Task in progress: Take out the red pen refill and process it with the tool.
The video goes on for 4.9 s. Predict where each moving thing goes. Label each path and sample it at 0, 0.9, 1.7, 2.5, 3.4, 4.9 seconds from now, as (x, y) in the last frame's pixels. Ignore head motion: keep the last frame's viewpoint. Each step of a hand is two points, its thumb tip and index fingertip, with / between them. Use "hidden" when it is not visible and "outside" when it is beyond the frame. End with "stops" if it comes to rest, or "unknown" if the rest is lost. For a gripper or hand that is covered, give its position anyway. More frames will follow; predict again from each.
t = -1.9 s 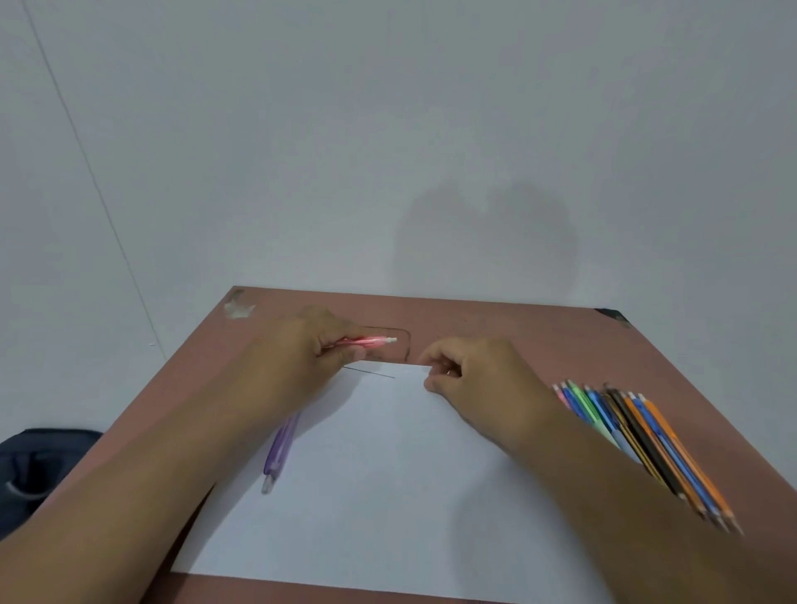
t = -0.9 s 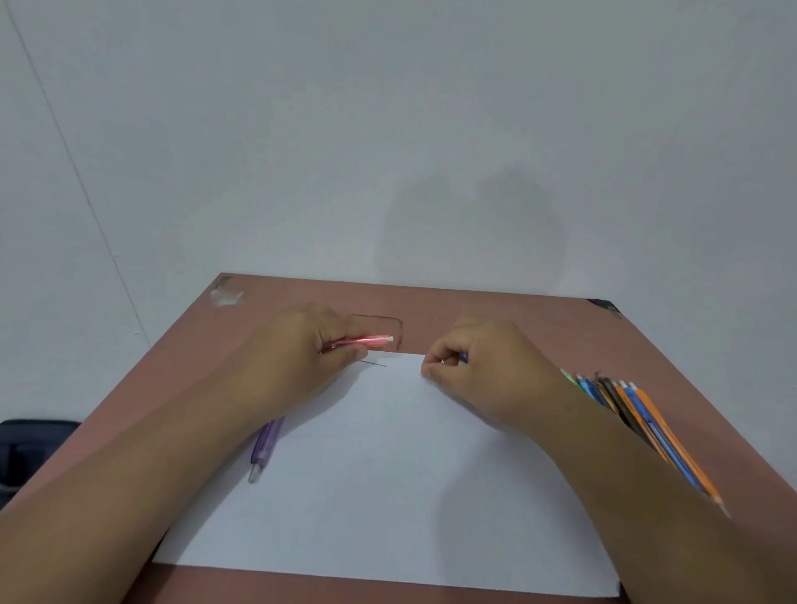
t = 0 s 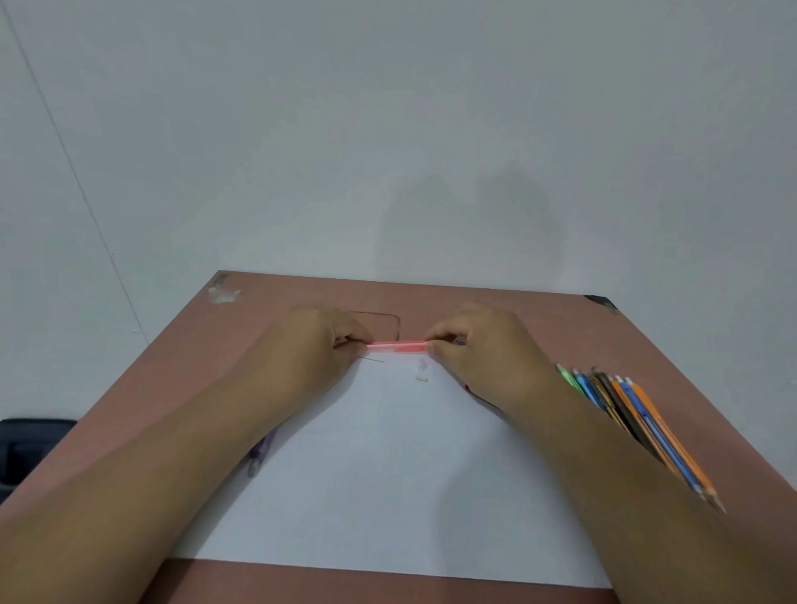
red mechanical pencil: (379, 346) (385, 349) (411, 352) stops
blue lead refill case with black cap: hidden (466, 350) (420, 339) (423, 322) (427, 316) (427, 328)
left hand: (361, 342)/(375, 337) (360, 338)/(377, 332) (382, 323)/(403, 306) (377, 301)/(375, 310) (384, 323)/(394, 335) (387, 329)/(395, 337)
right hand: (431, 339)/(421, 343) (474, 351)/(496, 371) (418, 350)/(405, 331) (423, 323)/(400, 314) (451, 312)/(406, 274) (452, 329)/(394, 292)

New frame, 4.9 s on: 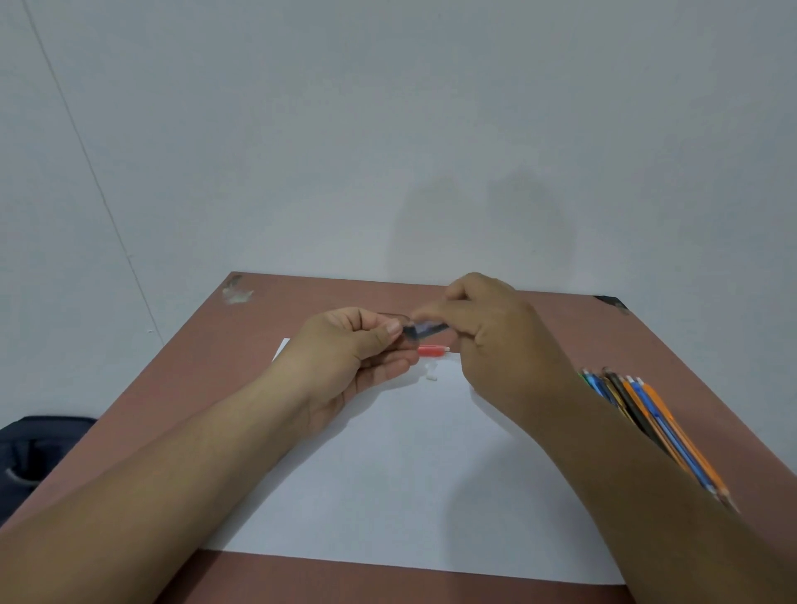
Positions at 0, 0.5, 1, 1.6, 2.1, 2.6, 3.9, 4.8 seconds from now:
blue lead refill case with black cap: (437, 328) (440, 325) (442, 315) (444, 313) (445, 311) (446, 310) (468, 299) (489, 314)
left hand: (398, 328)/(406, 337) (392, 317)/(408, 332) (384, 311)/(404, 330) (381, 312)/(404, 333) (405, 332)/(408, 342) (399, 327)/(403, 340) (329, 291)/(337, 290) (339, 282)/(348, 295)
right hand: (462, 329)/(405, 292) (471, 323)/(415, 298) (470, 310)/(418, 267) (480, 314)/(423, 281) (472, 305)/(429, 272) (466, 303)/(432, 270) (471, 304)/(458, 285) (507, 313)/(476, 273)

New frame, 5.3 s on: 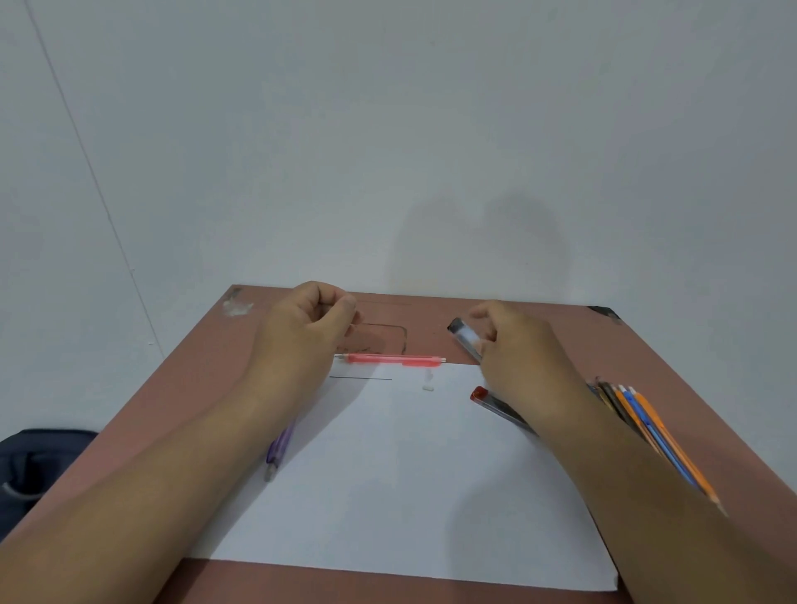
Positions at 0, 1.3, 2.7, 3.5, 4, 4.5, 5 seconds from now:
red mechanical pencil: (390, 360) (392, 359) (401, 321) (400, 322) (404, 325) (406, 327) (395, 312)
thin pencil lead: (380, 304) (439, 310) (444, 283) (443, 284) (464, 267) (448, 278) hidden
left hand: (348, 298)/(354, 310) (385, 354)/(390, 356) (385, 317)/(415, 319) (394, 323)/(412, 317) (393, 328)/(407, 321) (395, 329)/(405, 330) (386, 320)/(401, 316)
right hand: (487, 343)/(470, 309) (449, 318)/(443, 322) (434, 306)/(435, 294) (434, 306)/(432, 299) (447, 290)/(445, 290) (442, 293)/(440, 282) (458, 321)/(450, 324)

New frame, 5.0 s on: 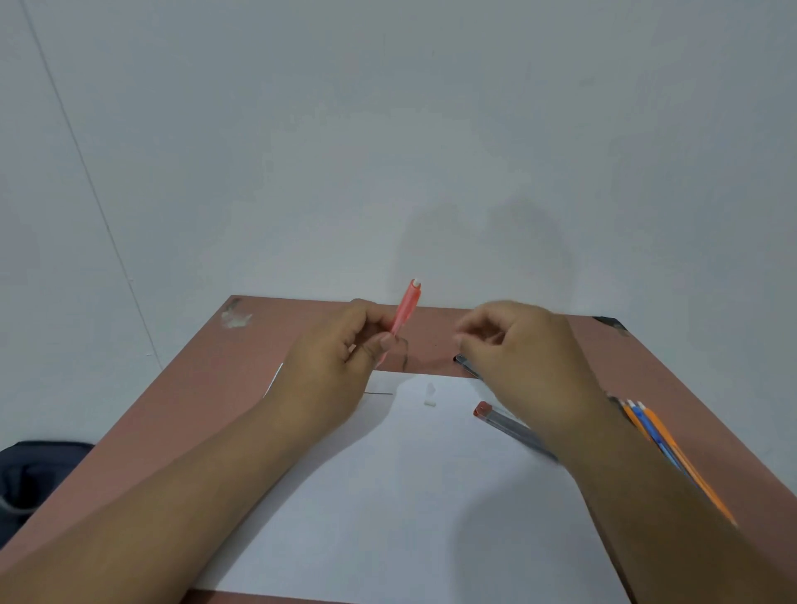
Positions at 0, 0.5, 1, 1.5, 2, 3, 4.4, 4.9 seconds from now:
red mechanical pencil: (396, 326) (377, 326) (366, 322) (372, 321) (388, 331) (368, 330) (448, 344) (509, 353)
small white pencil eraser: (430, 403) (429, 365) (429, 319) (431, 317) (440, 348) (424, 329) hidden hidden
clear pinkish pencil cap: (431, 389) (431, 389) (431, 389) (431, 389) (431, 389) (438, 328) (486, 302) (560, 306)
left hand: (386, 334)/(402, 330) (363, 329)/(397, 311) (351, 327)/(389, 310) (353, 330)/(387, 312) (348, 333)/(386, 319) (337, 334)/(375, 320) (429, 367)/(445, 349) (423, 330)/(457, 402)
right hand: (462, 334)/(452, 338) (438, 397)/(446, 415) (445, 322)/(442, 328) (448, 322)/(444, 329) (451, 344)/(457, 362) (451, 325)/(447, 325) (495, 286)/(459, 313) (553, 293)/(546, 324)

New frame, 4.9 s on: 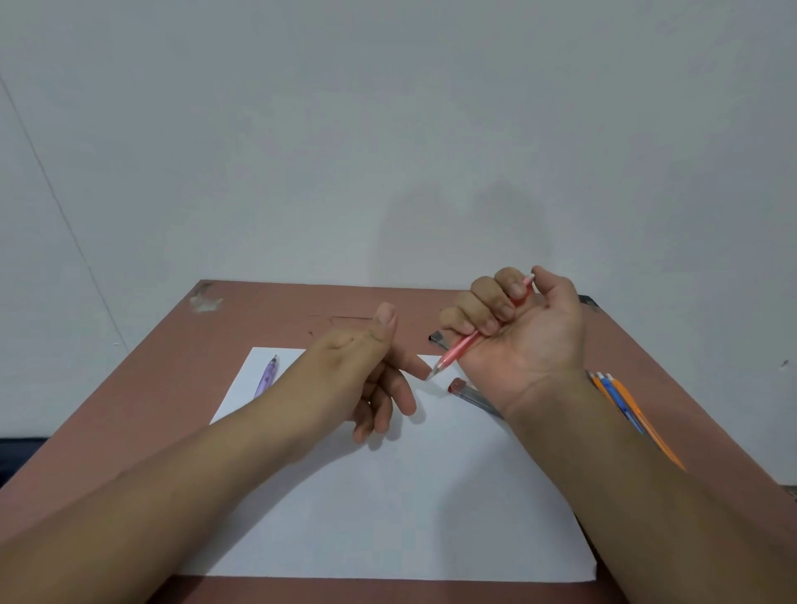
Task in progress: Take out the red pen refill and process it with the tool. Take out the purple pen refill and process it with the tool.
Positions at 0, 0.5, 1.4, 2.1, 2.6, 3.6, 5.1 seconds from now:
red mechanical pencil: (481, 329) (486, 330) (495, 327) (494, 328) (464, 301) (666, 415) (662, 433)
purple mechanical pencil: (264, 384) (264, 384) (264, 384) (264, 384) (264, 384) (264, 384) (308, 319)
clear pinkish pencil cap: (529, 279) (535, 280) (544, 279) (544, 283) (510, 248) (647, 375) hidden
left hand: (392, 305)/(429, 378) (403, 304)/(440, 392) (423, 385)/(453, 395) (428, 383)/(443, 385) (409, 358)/(412, 373) (617, 469)/(587, 403) (303, 322)/(318, 336)
right hand: (524, 268)/(516, 299) (531, 271)/(525, 301) (539, 268)/(530, 301) (536, 276)/(533, 303) (494, 250)/(464, 266) (664, 409)/(665, 432) (383, 320)/(375, 267)

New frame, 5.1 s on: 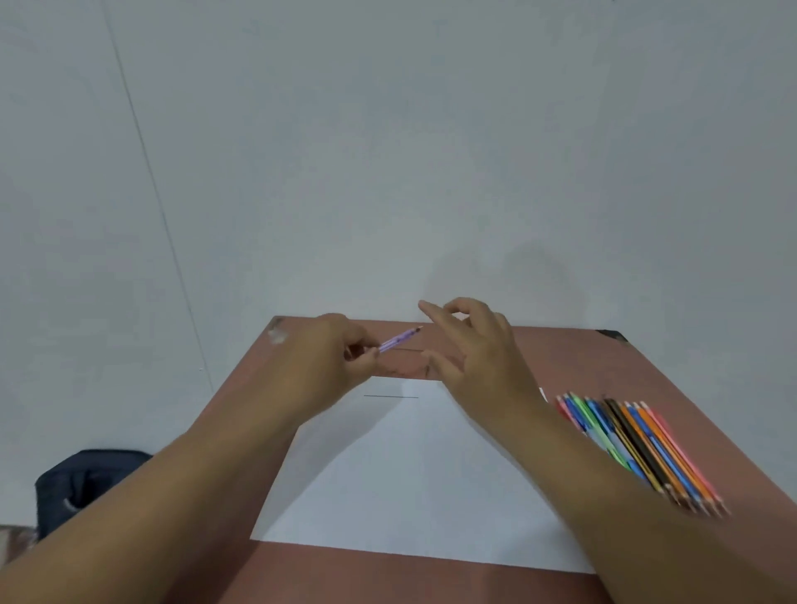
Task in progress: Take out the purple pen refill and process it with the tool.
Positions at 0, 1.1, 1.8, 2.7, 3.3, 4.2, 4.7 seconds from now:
purple mechanical pencil: (379, 349) (403, 346) (372, 364) (397, 386) (407, 410) (388, 422) (388, 422)
blue lead refill case with black cap: hidden hidden hidden (480, 370) (485, 368) (449, 371) (435, 362)
left hand: (371, 351)/(383, 362) (411, 349)/(419, 345) (397, 367)/(413, 352) (408, 389)/(417, 386) (422, 420)/(434, 404) (407, 358)/(420, 344) (402, 354)/(409, 347)
right hand: (432, 351)/(425, 307) (452, 329)/(445, 327) (437, 385)/(431, 382) (480, 365)/(485, 376) (508, 369)/(508, 385) (441, 364)/(428, 367) (438, 385)/(421, 354)

